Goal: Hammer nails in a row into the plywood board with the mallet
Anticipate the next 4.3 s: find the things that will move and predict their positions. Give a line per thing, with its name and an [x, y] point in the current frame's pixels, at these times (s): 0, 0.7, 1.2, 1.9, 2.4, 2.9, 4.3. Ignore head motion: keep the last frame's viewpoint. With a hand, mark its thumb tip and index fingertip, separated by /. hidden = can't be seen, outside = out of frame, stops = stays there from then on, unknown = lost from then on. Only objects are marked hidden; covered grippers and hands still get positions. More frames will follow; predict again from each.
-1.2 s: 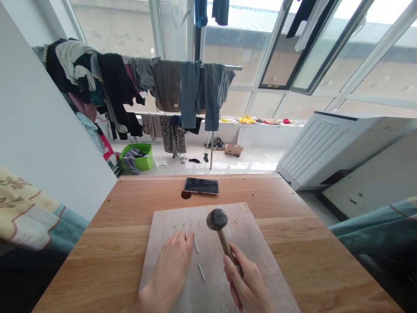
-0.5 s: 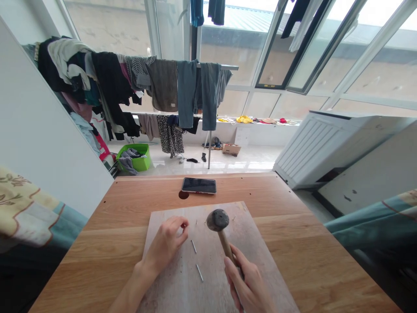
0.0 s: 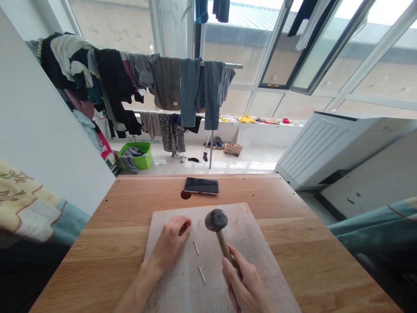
rubber mallet: [220, 235] [202, 234] [216, 234] [215, 236] [207, 232] [194, 235] [205, 235]
steel nail: [202, 275] [202, 275] [202, 275] [202, 275] [202, 275] hidden [170, 226]
steel nail: [196, 248] [196, 248] [190, 238] [182, 225] [182, 225] [180, 226] [186, 226]
left hand: [190, 225]/[192, 228] [188, 225]/[193, 215] [192, 256]/[203, 248] [183, 224]/[184, 227] [183, 225]/[184, 229] [184, 225]/[186, 227] [172, 227]/[175, 224]
right hand: [224, 255]/[217, 248] [205, 253]/[199, 245] [218, 255]/[213, 247] [217, 257]/[211, 248] [208, 252]/[203, 245] [193, 255]/[191, 247] [205, 256]/[200, 249]

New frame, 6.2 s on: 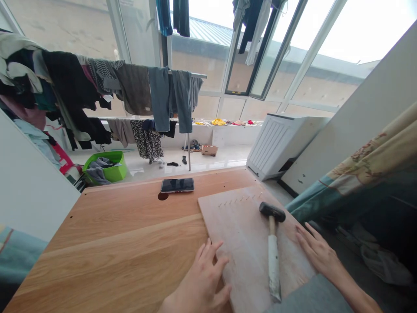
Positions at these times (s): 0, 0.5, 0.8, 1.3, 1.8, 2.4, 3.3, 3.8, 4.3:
plywood board: [254, 243] [246, 244] [200, 251] [190, 246] [190, 246] [190, 246] [181, 258] [101, 290] [184, 259]
steel nail: [219, 205] [219, 205] [219, 205] [149, 215] hidden hidden hidden hidden hidden
left hand: [229, 288]/[229, 263] [216, 275]/[213, 253] unknown
right hand: [299, 236]/[296, 227] [300, 246]/[294, 235] [270, 268]/[262, 254] [208, 205]/[206, 207] [198, 207]/[196, 211] [186, 211]/[186, 218] [231, 241]/[227, 232] [165, 271]/[163, 249] [233, 239]/[232, 231]

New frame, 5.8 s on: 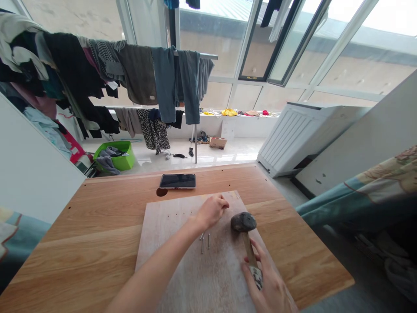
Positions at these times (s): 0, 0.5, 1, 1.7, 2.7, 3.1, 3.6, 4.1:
rubber mallet: [247, 238] [247, 228] [247, 227] [247, 227] [250, 228] [246, 226] [235, 218] [232, 220]
left hand: [226, 207]/[232, 211] [227, 207]/[231, 203] [228, 207]/[233, 200] [196, 219]/[202, 218] [215, 208]/[220, 207] [216, 208]/[220, 208] [215, 211]/[222, 202] [205, 217]/[213, 213]
right hand: [248, 260]/[251, 237] [248, 246]/[246, 231] unknown

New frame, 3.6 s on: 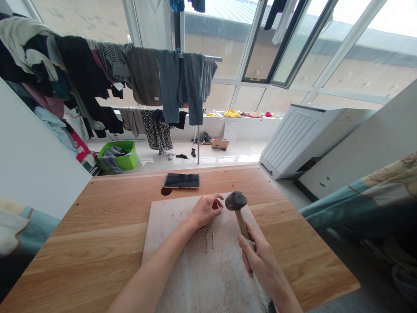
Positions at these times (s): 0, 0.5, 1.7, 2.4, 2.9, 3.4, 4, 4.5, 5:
rubber mallet: [240, 217] [236, 219] [244, 224] [235, 221] [226, 218] [234, 219] [235, 219] [231, 218] [224, 216]
left hand: [219, 210]/[226, 202] [209, 216]/[217, 212] [207, 209]/[213, 211] [213, 210]/[216, 205] [210, 210]/[218, 202] [214, 240]/[219, 235] [204, 206]/[208, 205] [204, 208]/[208, 208] [203, 210]/[207, 202]
right hand: [238, 234]/[236, 221] [236, 236]/[234, 225] [243, 245]/[240, 229] [234, 238]/[232, 225] [225, 234]/[224, 223] [233, 237]/[231, 225] [233, 237]/[232, 225] [230, 237]/[229, 225] [221, 234]/[221, 221]

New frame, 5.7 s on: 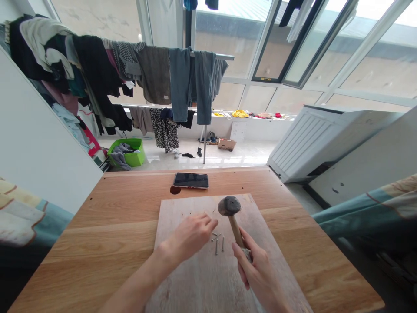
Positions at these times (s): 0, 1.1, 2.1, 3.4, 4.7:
rubber mallet: [233, 222] [232, 221] [217, 219] [231, 222] [208, 222]
steel nail: [212, 232] [206, 209] stops
steel nail: [217, 237] [217, 237] [217, 237] [194, 209] [195, 209]
left hand: [210, 229]/[216, 228] [204, 210]/[208, 210] [202, 213]/[208, 207] [184, 216]/[192, 220] [196, 213]/[201, 201]
right hand: [232, 241]/[230, 227] [231, 240]/[229, 227] [217, 237]/[215, 223] [231, 242]/[229, 229] [207, 242]/[206, 227]

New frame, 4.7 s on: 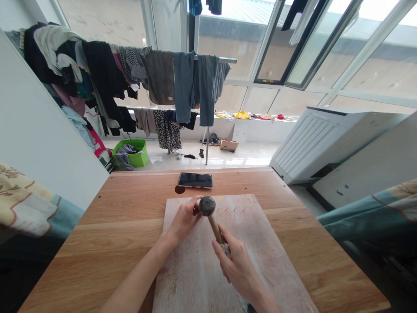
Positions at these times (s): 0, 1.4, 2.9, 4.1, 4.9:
rubber mallet: [212, 221] [233, 221] [230, 216] [209, 218] [239, 232]
steel nail: [226, 245] [226, 245] [226, 245] [187, 210] [187, 213]
left hand: [200, 212]/[206, 201] [195, 211]/[197, 212] [199, 220]/[204, 215] [186, 213]/[189, 208] [182, 216]/[184, 206]
right hand: [213, 240]/[211, 226] [232, 242]/[230, 229] [228, 234]/[226, 222] [208, 237]/[207, 223] [233, 248]/[229, 239]

